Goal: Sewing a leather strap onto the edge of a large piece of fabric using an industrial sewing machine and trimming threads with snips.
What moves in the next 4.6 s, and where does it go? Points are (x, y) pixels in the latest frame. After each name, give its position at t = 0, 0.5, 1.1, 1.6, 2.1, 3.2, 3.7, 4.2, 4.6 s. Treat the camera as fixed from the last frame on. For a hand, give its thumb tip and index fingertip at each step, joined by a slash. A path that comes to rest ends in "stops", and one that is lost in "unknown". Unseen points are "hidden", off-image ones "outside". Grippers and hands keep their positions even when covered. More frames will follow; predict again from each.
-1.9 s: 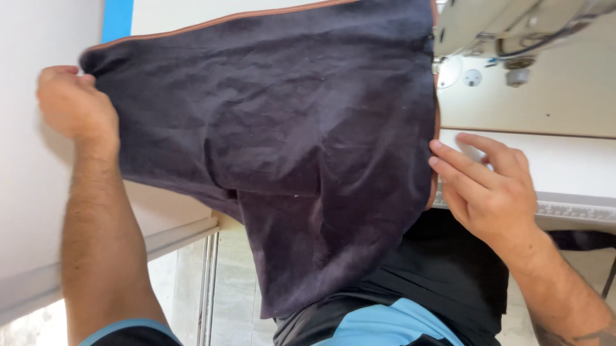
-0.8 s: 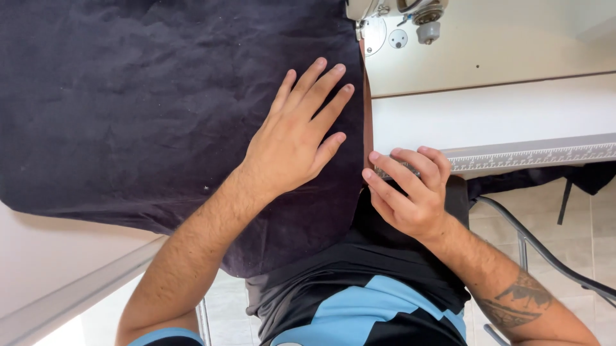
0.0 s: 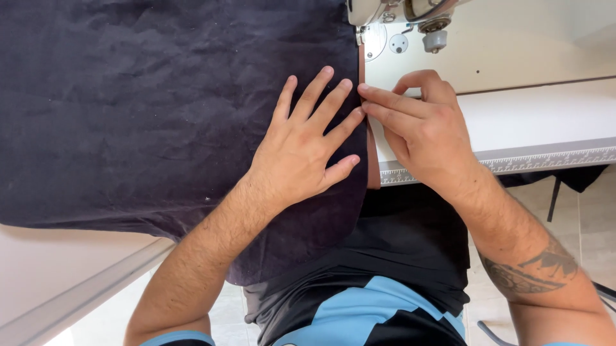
large dark navy fabric: (188, 120) (187, 116) (166, 103) (181, 106) (178, 104) (178, 101) (179, 96) (187, 123) (179, 119)
left hand: (359, 159)/(363, 108) (358, 149)/(364, 99) (360, 135)/(360, 81) (361, 160)/(365, 112) (359, 164)/(366, 110) (361, 156)/(365, 98) (356, 132)/(351, 73) (171, 83)/(133, 30) (317, 151)/(289, 94)
right hand: (377, 108)/(362, 101) (389, 97)/(364, 91) (397, 108)/(378, 111) (404, 163)/(386, 162) (405, 131)/(390, 116) (382, 95)/(364, 87) (380, 88)/(364, 80) (388, 170)/(378, 169) (382, 172)/(376, 167)

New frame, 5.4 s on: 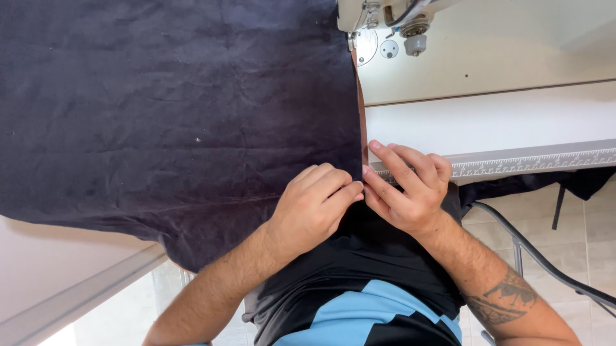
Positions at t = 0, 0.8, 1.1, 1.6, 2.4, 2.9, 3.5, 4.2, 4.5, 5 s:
large dark navy fabric: (188, 115) (182, 115) (177, 109) (171, 113) (189, 104) (194, 109) (172, 98) (173, 100) (199, 126) (190, 96)
left hand: (361, 192)/(362, 184) (363, 143)/(353, 112) (357, 144)/(353, 113) (283, 118)/(267, 63) (163, 44)/outside (184, 33)/outside (366, 162)/(362, 109) (365, 165)/(360, 112) (235, 68)/(196, 11) (186, 20)/outside
right hand: (366, 183)/(363, 169) (370, 180)/(363, 169) (372, 129)/(359, 100) (374, 124)/(355, 105) (380, 86)/(357, 72) (394, 166)/(377, 159) (397, 166)/(386, 155) (366, 115)/(352, 95) (370, 113)/(353, 96) (378, 85)/(355, 75)

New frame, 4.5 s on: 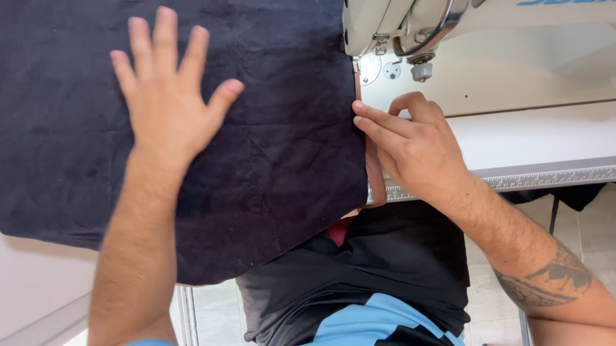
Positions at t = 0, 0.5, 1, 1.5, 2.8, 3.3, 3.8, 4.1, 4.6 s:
large dark navy fabric: (207, 144) (197, 115) (193, 121) (199, 128) (167, 120) (203, 123) (189, 120) (183, 122) (182, 129)
brown leather strap: (372, 157) (372, 146) (375, 144) (372, 148) (372, 161) (374, 156) (374, 149) (372, 149) (369, 148)
left hand: (242, 88)/(205, 34) (194, 42)/outside (352, 166)/(336, 122) (345, 155)/(350, 118) (301, 147)/(278, 88) (217, 76)/(186, 23) (322, 154)/(305, 101) (364, 162)/(355, 125) (351, 155)/(337, 159)
right hand: (374, 131)/(357, 115) (381, 105)/(358, 95) (394, 194)/(378, 185) (387, 197)/(369, 193) (375, 139)/(358, 119) (378, 114)/(360, 100) (402, 190)/(382, 185) (393, 201)/(376, 196) (388, 203)/(371, 200)

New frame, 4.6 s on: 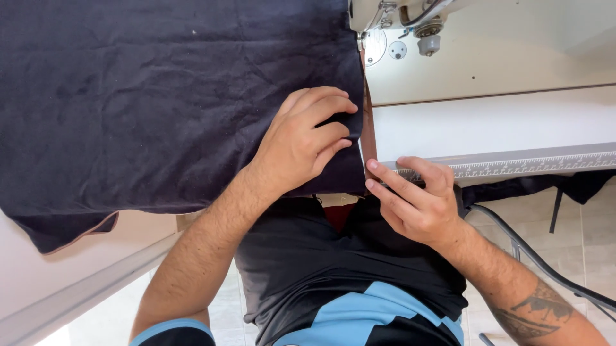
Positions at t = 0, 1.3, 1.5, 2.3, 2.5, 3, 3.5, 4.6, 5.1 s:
large dark navy fabric: (183, 106) (180, 105) (179, 104) (172, 105) (171, 103) (170, 100) (191, 97) (175, 103) (176, 107)
left hand: (351, 136)/(337, 139) (363, 161)/(357, 129) (365, 164)/(359, 125) (371, 183)/(363, 125) (372, 183)/(361, 126) (348, 170)/(345, 116) (197, 52)/outside (352, 188)/(367, 167) (359, 188)/(366, 168)
right hand: (387, 184)/(370, 181) (386, 189)/(366, 182) (384, 189)/(365, 181) (368, 113)/(358, 96) (382, 107)/(368, 97) (380, 109)/(362, 100) (383, 96)/(364, 87) (392, 183)/(371, 175) (383, 184)/(370, 179)

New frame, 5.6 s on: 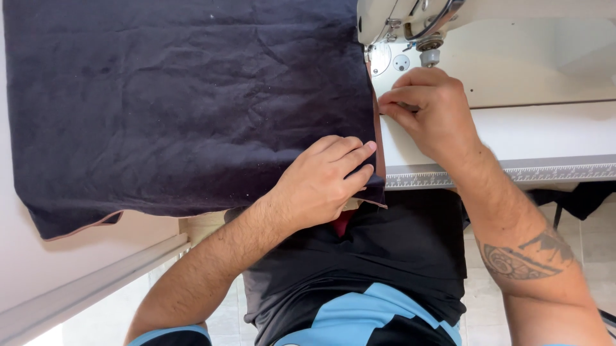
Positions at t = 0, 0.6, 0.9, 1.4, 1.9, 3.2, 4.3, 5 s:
large dark navy fabric: (188, 106) (183, 106) (187, 102) (218, 95) (219, 119) (200, 105) (188, 106) (216, 88)
brown leather strap: (378, 133) (372, 140) (382, 151) (383, 147) (387, 148) (388, 137) (383, 150) (386, 145)
left hand: (371, 187)/(373, 168) (372, 184)/(367, 170) (371, 213)/(371, 168) (240, 113)/(205, 52) (239, 91)/(204, 33) (374, 188)/(376, 148) (384, 205)/(378, 152) (245, 95)/(210, 38)
right hand: (385, 103)/(384, 97) (366, 104)/(368, 104) (382, 111)/(373, 109) (386, 110)/(369, 108) (386, 95)/(369, 90) (409, 181)/(391, 176) (379, 113)/(375, 120) (395, 102)/(373, 97)

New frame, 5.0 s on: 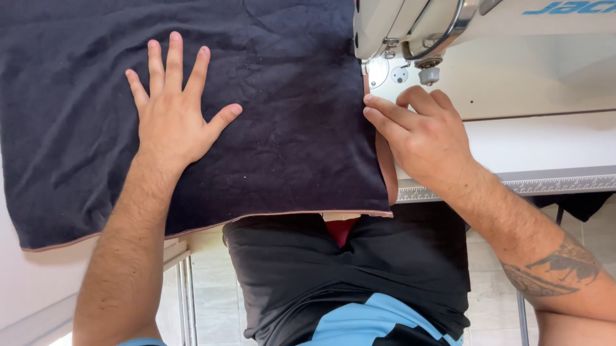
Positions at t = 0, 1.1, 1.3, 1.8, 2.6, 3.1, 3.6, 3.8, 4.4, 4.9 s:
large dark navy fabric: (212, 101) (199, 107) (201, 110) (202, 113) (192, 113) (188, 115) (185, 94) (188, 96) (195, 97) (193, 93)
brown leather strap: (384, 154) (389, 145) (389, 147) (386, 148) (375, 143) (379, 155) (374, 150) stops
left hand: (241, 106)/(204, 49) (369, 187)/(381, 164) (370, 187)/(380, 168) (371, 187)/(383, 169) (369, 189)/(381, 166) (363, 184)/(375, 164) (352, 150)/(363, 136) (351, 146)/(363, 132) (359, 153)/(371, 139) (357, 154)/(369, 139)
right hand: (392, 111)/(370, 107) (398, 208)/(390, 210) (399, 209)/(391, 210) (400, 208)/(391, 210) (367, 132)/(368, 130) (371, 132)/(365, 123) (372, 112)/(362, 99) (384, 139)/(370, 133) (393, 180)/(381, 177) (393, 180)/(382, 177)

